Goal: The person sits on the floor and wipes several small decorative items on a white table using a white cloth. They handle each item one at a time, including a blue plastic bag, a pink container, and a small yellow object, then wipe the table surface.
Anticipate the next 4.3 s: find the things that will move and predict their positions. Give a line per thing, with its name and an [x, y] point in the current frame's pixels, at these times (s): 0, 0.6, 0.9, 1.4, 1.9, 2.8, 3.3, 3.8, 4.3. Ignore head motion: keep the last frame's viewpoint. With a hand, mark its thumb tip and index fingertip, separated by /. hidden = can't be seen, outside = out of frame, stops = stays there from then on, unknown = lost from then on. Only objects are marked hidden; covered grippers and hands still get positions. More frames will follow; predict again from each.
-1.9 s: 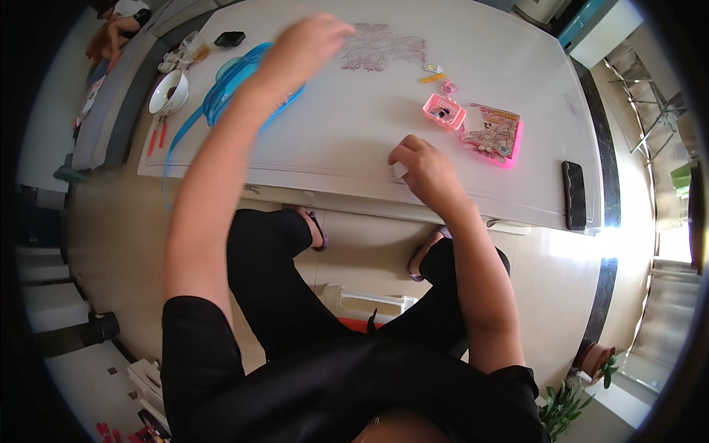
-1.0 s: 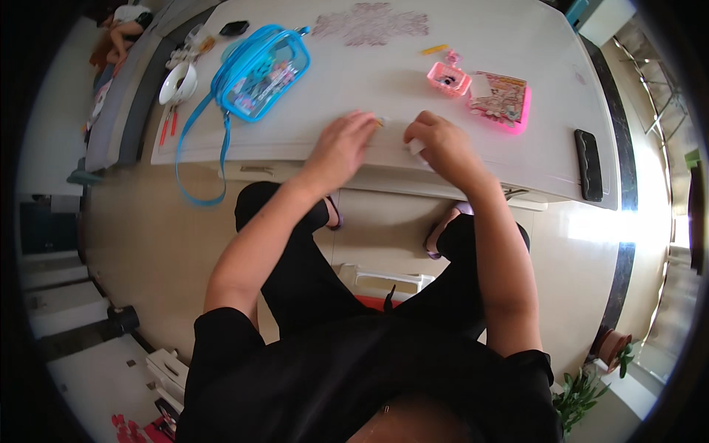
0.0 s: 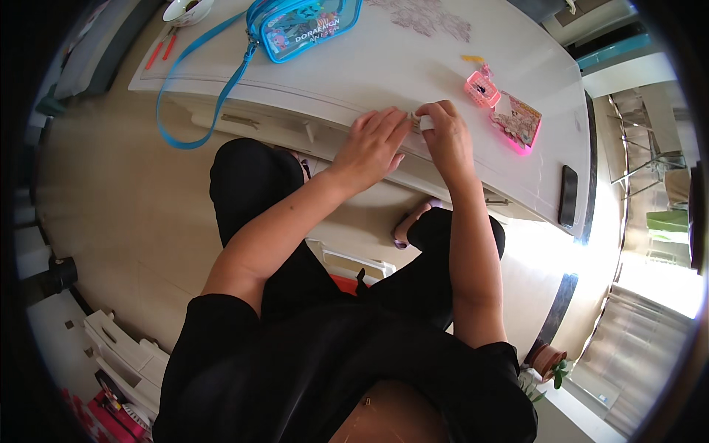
white cloth: [425, 123] [418, 118] [435, 130] [415, 120] [424, 137] [455, 124] [421, 120] [425, 123] [452, 118]
right hand: [430, 130]/[423, 114] [420, 126]/[412, 113] [438, 137]/[434, 123] [419, 123]/[416, 112] [428, 140]/[418, 129] [447, 135]/[444, 119] [424, 126]/[419, 114] [426, 128]/[423, 116] [453, 126]/[450, 111]

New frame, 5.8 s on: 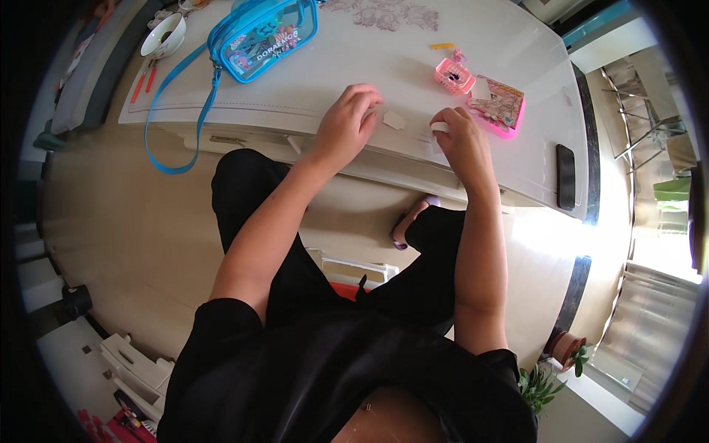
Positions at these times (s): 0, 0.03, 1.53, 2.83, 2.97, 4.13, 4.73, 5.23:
white cloth: [440, 127] [437, 125] [399, 126] [399, 129] [393, 125] [425, 116] [437, 121] [431, 120]
small clear charm with yellow picture: [393, 120] [393, 120] hidden hidden hidden hidden [216, 12] hidden
left hand: [376, 117]/[381, 105] [373, 121]/[379, 107] [376, 142]/[386, 130] [377, 154]/[390, 136] [376, 152]/[391, 134] [381, 152]/[388, 149] [206, 12]/[203, 9] [235, 11]/[233, 8]
right hand: [439, 135]/[437, 124] [436, 133]/[435, 122] [404, 130]/[400, 119] [405, 134]/[393, 122] [400, 128]/[388, 118] [431, 123]/[423, 110] [435, 129]/[431, 117] [433, 126]/[428, 115]

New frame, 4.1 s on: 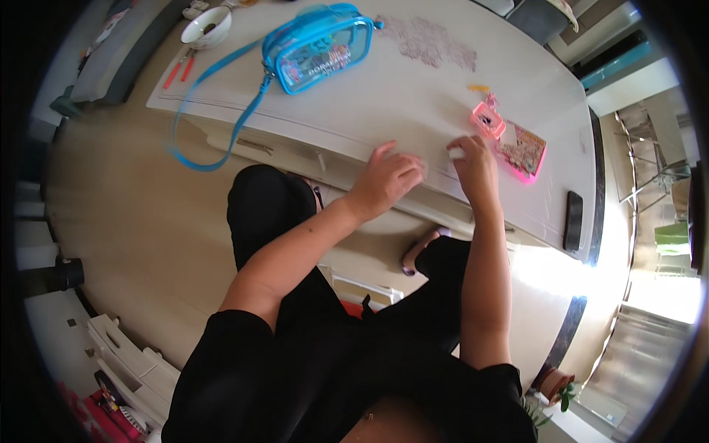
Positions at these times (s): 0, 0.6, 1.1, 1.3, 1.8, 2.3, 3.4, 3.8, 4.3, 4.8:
white cloth: [455, 153] [465, 159] [460, 157] [455, 157] [436, 162] [441, 167] [461, 163] [418, 151] [467, 150] [477, 159]
small yellow strip: [477, 89] [477, 89] [477, 89] [477, 89] [475, 86] [419, 137] [422, 150] [422, 147] [422, 144] [423, 162]
left hand: [411, 182]/[418, 181] [265, 12]/[261, 9] [289, 18]/[287, 14] outside [462, 82]/[473, 77] [390, 145]/[409, 133] [398, 166]/[408, 155] [398, 166]/[412, 158] [406, 173]/[422, 159] [425, 157]/[442, 154]
right hand: [460, 160]/[454, 147] [462, 166]/[460, 154] [460, 163]/[458, 152] [459, 164]/[456, 152] [447, 163]/[439, 156] [451, 172]/[444, 161] [463, 171]/[461, 157] [425, 156]/[417, 142] [469, 158]/[466, 143] [475, 167]/[474, 152]

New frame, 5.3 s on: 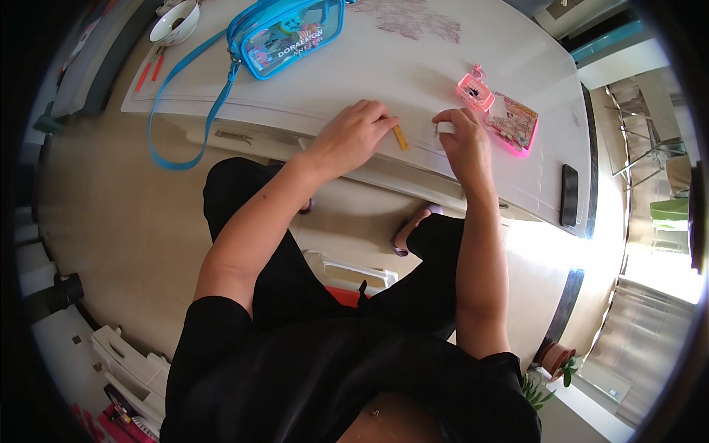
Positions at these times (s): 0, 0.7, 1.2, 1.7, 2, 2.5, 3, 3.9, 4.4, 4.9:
white cloth: [444, 127] [436, 147] [399, 124] [431, 158] [416, 126] [425, 152] [427, 137] [424, 132] [402, 117] [409, 126]
left hand: [379, 136]/[394, 122] [383, 141]/[390, 115] [377, 143]/[384, 123] [376, 143]/[390, 123] [379, 149]/[389, 128] [381, 153]/[396, 126] [389, 161]/[403, 137] [386, 155]/[402, 139] [388, 160]/[402, 141] [384, 150]/[393, 126]
right hand: [443, 136]/[439, 120] [439, 157]/[430, 142] [404, 130]/[397, 116] [435, 162]/[424, 147] [421, 135]/[412, 117] [428, 161]/[420, 143] [430, 144]/[420, 127] [427, 139]/[414, 124] [404, 122]/[394, 109] [412, 131]/[399, 118]

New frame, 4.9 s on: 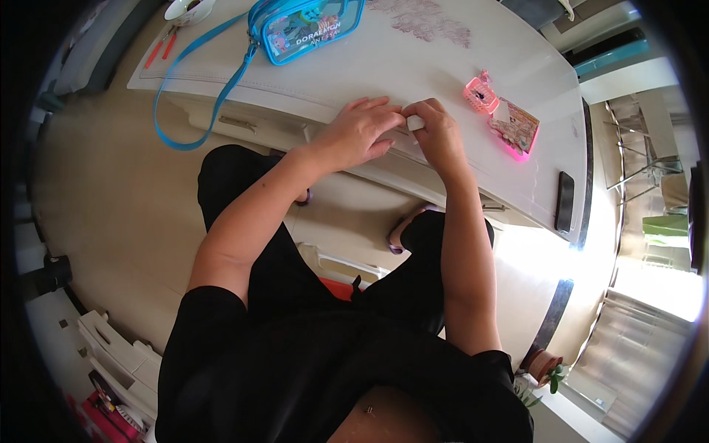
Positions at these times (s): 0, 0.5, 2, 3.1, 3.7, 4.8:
white cloth: [415, 123] [444, 162] [426, 131] [424, 128] [448, 135] [431, 125]
small yellow strip: [402, 126] [399, 127] [416, 127] hidden [422, 128] hidden
left hand: [389, 144]/[400, 121] [385, 139]/[400, 117] [399, 141]/[411, 131] [425, 195]/[443, 160] [429, 180]/[448, 154] [407, 161]/[418, 124]
right hand: [418, 128]/[406, 115] [442, 163]/[432, 152] [428, 138]/[422, 123] [432, 132]/[416, 123] [451, 138]/[437, 127] [435, 134]/[428, 118]

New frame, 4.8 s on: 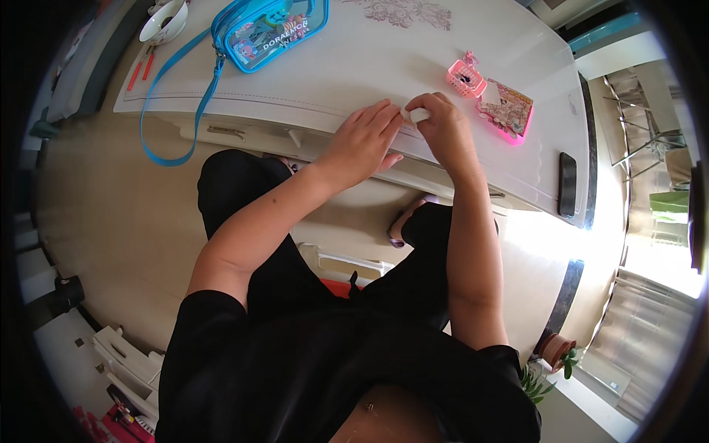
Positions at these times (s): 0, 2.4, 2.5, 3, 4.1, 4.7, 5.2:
white cloth: [417, 115] [438, 131] [435, 133] [426, 129] [406, 118] [400, 120] [390, 121]
small pink trinket: [470, 59] [470, 59] [470, 59] [458, 58] [434, 44] [413, 60] [361, 103]
left hand: [394, 155]/[402, 115] [454, 89]/[466, 49] [463, 84]/[461, 46] [455, 60]/[455, 53] [408, 42]/[411, 37] [399, 62]/[410, 55] [358, 99]/[365, 92]
right hand: [421, 124]/[412, 108] [445, 139]/[439, 128] [441, 139]/[436, 128] [434, 134]/[432, 126] [417, 120]/[412, 112] [411, 124]/[404, 114] [397, 132]/[379, 104]

